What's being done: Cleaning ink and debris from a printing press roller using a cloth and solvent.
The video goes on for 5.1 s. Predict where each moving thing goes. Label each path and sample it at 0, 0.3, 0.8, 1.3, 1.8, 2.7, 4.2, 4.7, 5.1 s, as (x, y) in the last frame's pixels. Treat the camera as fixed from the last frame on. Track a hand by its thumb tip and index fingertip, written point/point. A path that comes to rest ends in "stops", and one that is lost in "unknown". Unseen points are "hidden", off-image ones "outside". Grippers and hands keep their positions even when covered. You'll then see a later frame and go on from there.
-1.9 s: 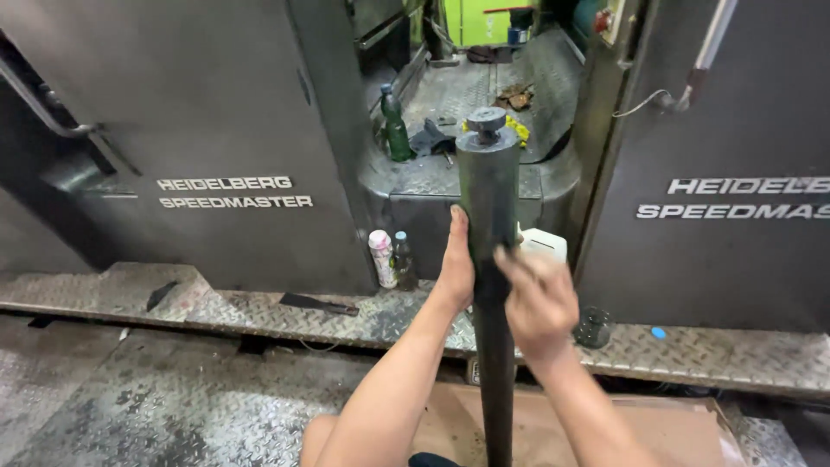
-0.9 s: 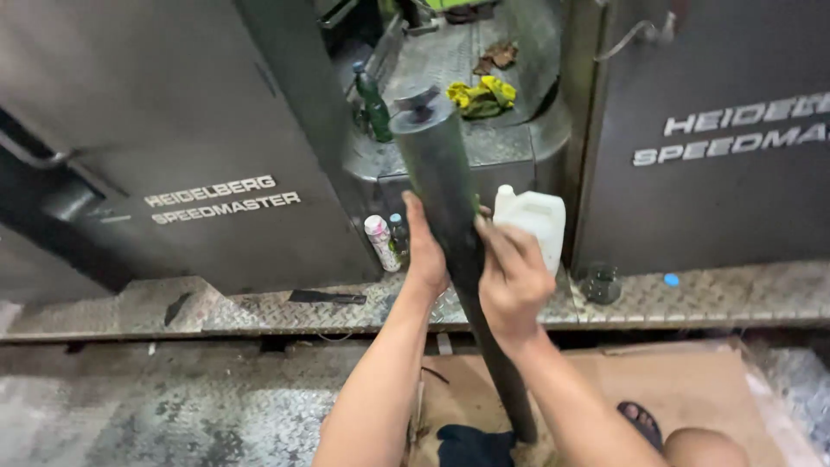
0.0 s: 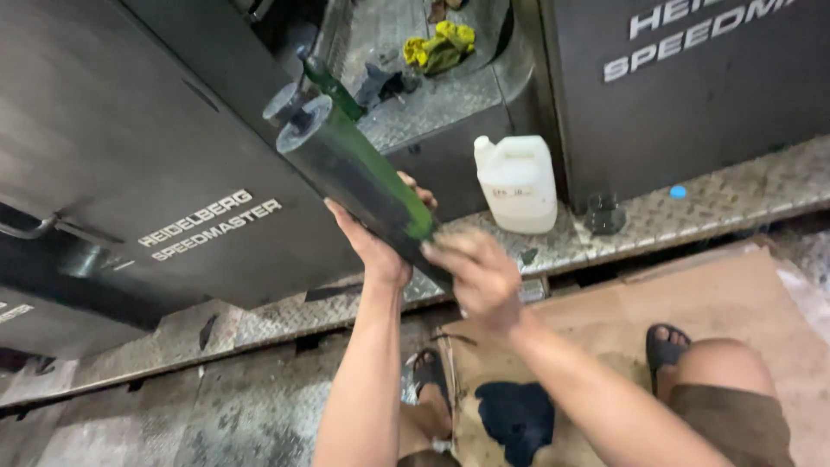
black printing roller with green ink: (389, 214) (397, 212) (412, 226) (412, 229) (410, 214) (416, 230) (415, 233) (403, 237) (403, 238)
small dark scrubbing cloth: (433, 228) (437, 234) (483, 269) (473, 267) (457, 245) hidden (476, 261) hidden hidden
left hand: (324, 204)/(399, 175) (330, 201)/(409, 175) (338, 213)/(420, 186) (334, 215)/(411, 186) (341, 207)/(410, 182) (335, 217)/(404, 185) (329, 220)/(402, 189) (332, 231)/(397, 195) (332, 226)/(400, 200)
right hand: (452, 251)/(420, 251) (451, 242)/(427, 248) (465, 296)/(485, 264) (469, 286)/(462, 279) (459, 259)/(451, 255) (487, 277)/(478, 273) (485, 281)/(472, 273) (495, 322)/(486, 312) (481, 311)/(469, 308)

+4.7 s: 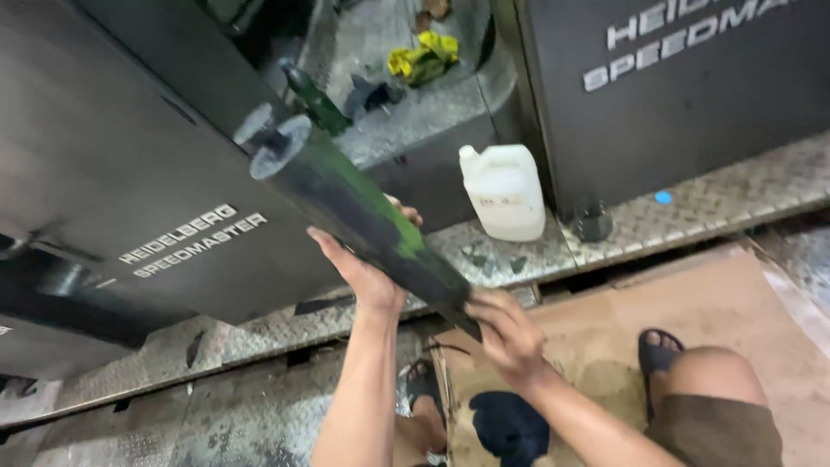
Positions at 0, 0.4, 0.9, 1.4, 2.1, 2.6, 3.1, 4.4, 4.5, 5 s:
black printing roller with green ink: (383, 239) (383, 239) (384, 229) (380, 220) (380, 226) (372, 215) (381, 219) stops
small dark scrubbing cloth: hidden hidden hidden (432, 233) (461, 269) (437, 245) hidden (475, 281) (470, 275) (443, 244)
left hand: (308, 235)/(375, 196) (309, 230)/(378, 200) (314, 223)/(386, 192) (306, 219)/(375, 185) (307, 222)/(375, 188) (298, 214)/(367, 179) (304, 210)/(380, 180) stops
right hand: (480, 320)/(472, 311) (466, 311)/(454, 308) (468, 290)/(459, 286) (444, 247)/(430, 239) (463, 290)/(455, 280) (443, 260)/(432, 256) (474, 295)/(464, 287) (483, 291)/(473, 290) (468, 277)/(458, 268) (456, 263)/(440, 256)

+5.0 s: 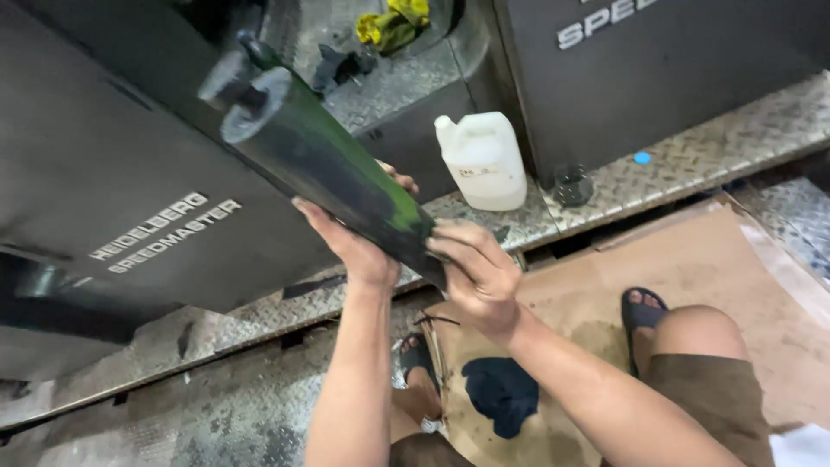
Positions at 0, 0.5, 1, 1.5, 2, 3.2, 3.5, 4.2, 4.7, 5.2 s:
black printing roller with green ink: (367, 208) (377, 211) (374, 215) (358, 210) (346, 219) (379, 219) (379, 245) (357, 198) (420, 202) (404, 196)
small dark scrubbing cloth: (432, 230) (448, 253) (463, 274) (436, 257) (406, 238) (583, 156) (567, 180) (570, 158) (456, 88) (388, 141)
left hand: (285, 201)/(368, 166) (297, 206)/(368, 168) (293, 211)/(370, 177) (276, 209)/(374, 180) (279, 218)/(379, 192) (362, 239)/(376, 184) (345, 242)/(375, 218) (331, 229)/(361, 175) (359, 191)/(420, 161) (346, 169)/(398, 150)
right hand: (446, 249)/(429, 243) (467, 290)/(453, 272) (468, 297)/(461, 283) (434, 266)/(421, 257) (415, 260)/(405, 254) (589, 160)/(575, 155) (587, 181)/(571, 181) (578, 165)/(564, 155) (443, 97)/(440, 66) (398, 157)/(372, 151)

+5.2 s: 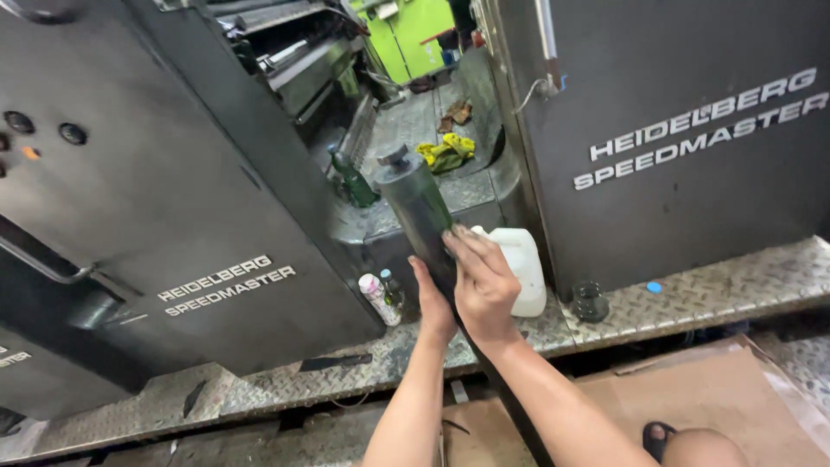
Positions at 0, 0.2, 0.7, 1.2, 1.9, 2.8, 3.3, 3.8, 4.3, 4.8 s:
black printing roller with green ink: (447, 279) (444, 288) (440, 284) (446, 288) (448, 293) (457, 296) (461, 296) (464, 297) (456, 294) (451, 299)
small dark scrubbing cloth: (453, 233) (431, 199) (435, 223) (438, 247) hidden hidden (445, 281) (451, 283) (440, 266) (416, 225)
right hand: (457, 245)/(441, 238) (442, 212)/(423, 207) (429, 207)/(413, 209) (442, 247)/(426, 253) (413, 199)/(391, 208) (429, 233)/(406, 243) (453, 287)/(437, 295) (458, 284)/(441, 294) (448, 262)/(435, 271) (424, 221)/(409, 231)

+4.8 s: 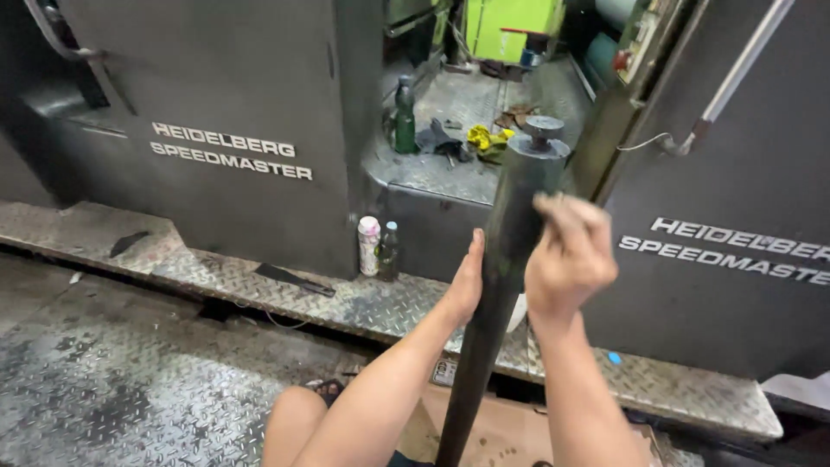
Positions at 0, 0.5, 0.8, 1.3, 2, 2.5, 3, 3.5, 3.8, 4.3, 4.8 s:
black printing roller with green ink: (499, 285) (500, 283) (499, 284) (500, 285) (505, 298) (509, 287) (494, 268) (485, 265) (491, 267) (498, 275) (522, 283)
small dark scrubbing cloth: (546, 200) hidden hidden hidden (534, 244) (530, 264) (526, 283) (553, 278) (553, 289) (543, 274) (549, 239)
left hand: (481, 227)/(510, 235) (484, 228)/(519, 237) (485, 230)/(525, 239) (484, 231)/(518, 237) (487, 237)/(519, 250) (497, 234)/(514, 236) (468, 222)/(504, 230) (459, 228)/(502, 235) (464, 227)/(510, 243) (469, 228)/(510, 246) (518, 224)/(529, 236)
right hand: (556, 201)/(535, 201) (559, 184)/(537, 191) (565, 167)/(541, 170) (555, 202)/(531, 208) (542, 242)/(523, 245) (550, 233)/(529, 235) (530, 289)/(513, 286) (553, 284)/(535, 283) (554, 297)/(532, 297) (548, 292)/(529, 282) (544, 272)/(532, 258)

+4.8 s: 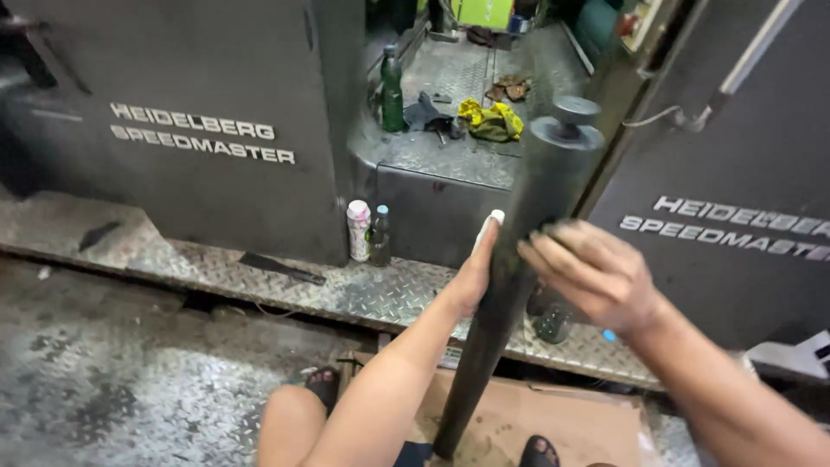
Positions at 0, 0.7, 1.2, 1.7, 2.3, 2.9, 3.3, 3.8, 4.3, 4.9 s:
black printing roller with green ink: (511, 275) (519, 282) (522, 293) (524, 283) (529, 279) (530, 281) (535, 281) (532, 283) (531, 277) (528, 276)
small dark scrubbing cloth: (543, 232) (524, 254) (528, 265) (536, 248) (546, 242) (541, 242) (546, 217) (522, 289) (545, 232) (535, 237)
left hand: (507, 215)/(516, 225) (505, 232)/(539, 234) (511, 239)/(543, 253) (509, 237)/(542, 256) (508, 235)/(542, 259) (511, 239)/(541, 249) (515, 239)/(548, 257) (515, 245)/(547, 267) (508, 238)/(539, 254) (508, 239)/(540, 254)
right hand: (538, 267)/(525, 252) (528, 287)/(512, 272) (537, 301)/(510, 281) (548, 292)/(525, 271) (547, 271)/(528, 254) (550, 273)/(528, 257) (544, 254)/(524, 230) (533, 322)/(511, 305) (554, 256)/(531, 241) (550, 277)/(532, 266)

